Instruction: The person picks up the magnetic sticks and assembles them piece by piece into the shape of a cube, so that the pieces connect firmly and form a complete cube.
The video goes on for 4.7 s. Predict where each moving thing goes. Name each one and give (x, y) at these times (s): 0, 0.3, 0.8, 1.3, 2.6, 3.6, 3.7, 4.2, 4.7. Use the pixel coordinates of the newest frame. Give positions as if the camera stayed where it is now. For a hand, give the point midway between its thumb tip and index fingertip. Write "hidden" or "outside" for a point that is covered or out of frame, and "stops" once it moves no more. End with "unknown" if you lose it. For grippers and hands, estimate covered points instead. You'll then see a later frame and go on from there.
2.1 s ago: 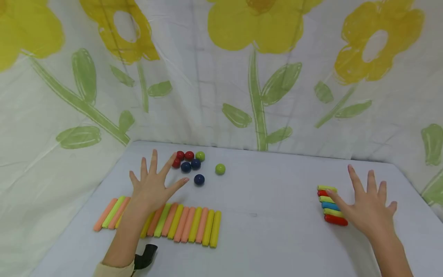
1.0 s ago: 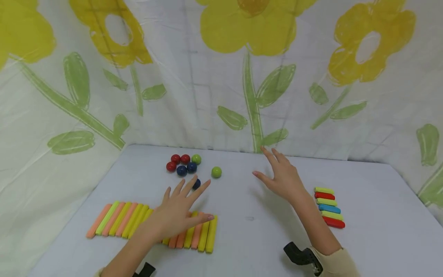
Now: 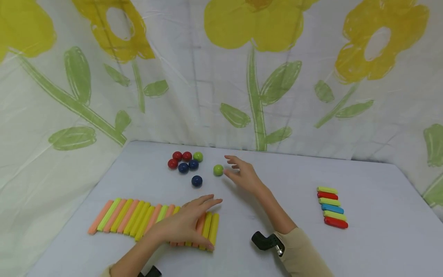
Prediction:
green magnetic ball: (218, 170) (218, 170) (219, 170) (219, 171) (223, 167) (233, 159) (234, 159) (238, 154) (242, 154)
long yellow magnetic stick: (214, 231) (214, 231) (214, 231) (215, 228) (216, 180) (227, 170) (225, 170) (225, 172) (227, 168)
left hand: (218, 222) (216, 226) (215, 232) (216, 227) (211, 174) (224, 162) (222, 163) stops
right hand: (222, 164) (217, 168) (217, 168) (218, 170) (220, 166) (232, 158) (232, 158) (237, 153) (242, 153)

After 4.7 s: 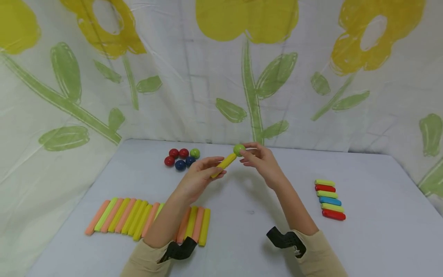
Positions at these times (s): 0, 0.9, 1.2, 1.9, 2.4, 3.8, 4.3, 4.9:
green magnetic ball: (239, 150) (255, 170) (266, 171) (275, 168) (276, 169) (269, 171) (273, 164) (270, 168)
long yellow magnetic stick: (224, 165) (234, 169) (243, 170) (252, 167) (254, 167) (247, 171) (251, 165) (251, 166)
dark blue magnetic ball: (194, 178) (194, 178) (194, 178) (194, 178) (200, 180) (224, 171) (230, 165) (232, 166)
left hand: (219, 163) (221, 164) (216, 163) (197, 164) (202, 177) (221, 167) (221, 163) (225, 166)
right hand: (239, 149) (249, 168) (258, 169) (267, 165) (269, 166) (263, 168) (271, 161) (272, 166)

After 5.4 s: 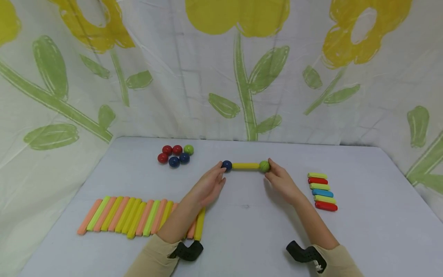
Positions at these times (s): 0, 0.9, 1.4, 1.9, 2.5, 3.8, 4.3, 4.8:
dark blue magnetic ball: (227, 166) (228, 165) (228, 165) (228, 165) (228, 165) (228, 165) (230, 164) (232, 157)
long yellow magnetic stick: (200, 225) (200, 225) (200, 225) (200, 225) (205, 209) (230, 177) (229, 178) (225, 170)
left hand: (220, 166) (209, 173) (202, 207) (199, 221) (203, 207) (226, 173) (226, 176) (217, 171)

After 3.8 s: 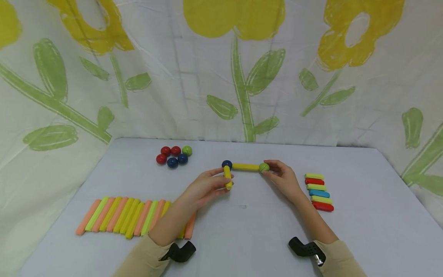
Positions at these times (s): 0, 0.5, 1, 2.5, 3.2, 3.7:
green magnetic ball: (264, 168) (265, 168) (263, 172) (254, 204) stops
long yellow magnetic stick: (246, 167) (246, 167) (246, 165) (254, 184) stops
dark blue magnetic ball: (227, 165) (227, 165) (230, 158) (252, 167) stops
long yellow magnetic stick: (228, 178) (227, 178) (223, 170) (234, 167) stops
left hand: (224, 174) (224, 177) (215, 172) (215, 167) (215, 164) (204, 156)
right hand: (261, 167) (262, 167) (260, 171) (255, 202) (257, 193) (252, 166)

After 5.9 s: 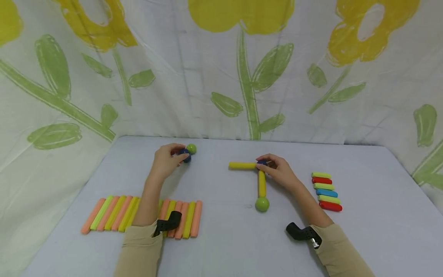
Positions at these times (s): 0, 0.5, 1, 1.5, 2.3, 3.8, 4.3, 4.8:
dark blue magnetic ball: (184, 154) (213, 156) (222, 159) (225, 162) stops
long salmon-pink magnetic stick: (196, 219) (196, 219) (196, 219) (196, 219) (196, 219) (196, 219) (196, 219) (209, 199)
left hand: (183, 151) (210, 153) (220, 157) (221, 160) (222, 160) (198, 206) (197, 218) (208, 195)

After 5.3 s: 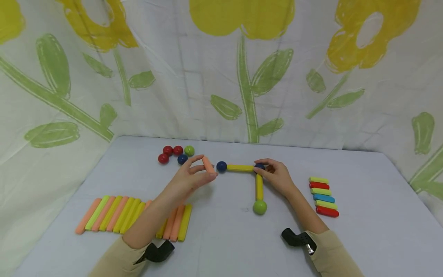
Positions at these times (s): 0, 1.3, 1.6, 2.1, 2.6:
green magnetic ball: (260, 207) (251, 207) (251, 206) (251, 207) (249, 210)
long salmon-pink magnetic stick: (208, 166) (218, 175) stops
left hand: (205, 163) (211, 174) (206, 169) (182, 153) (181, 156)

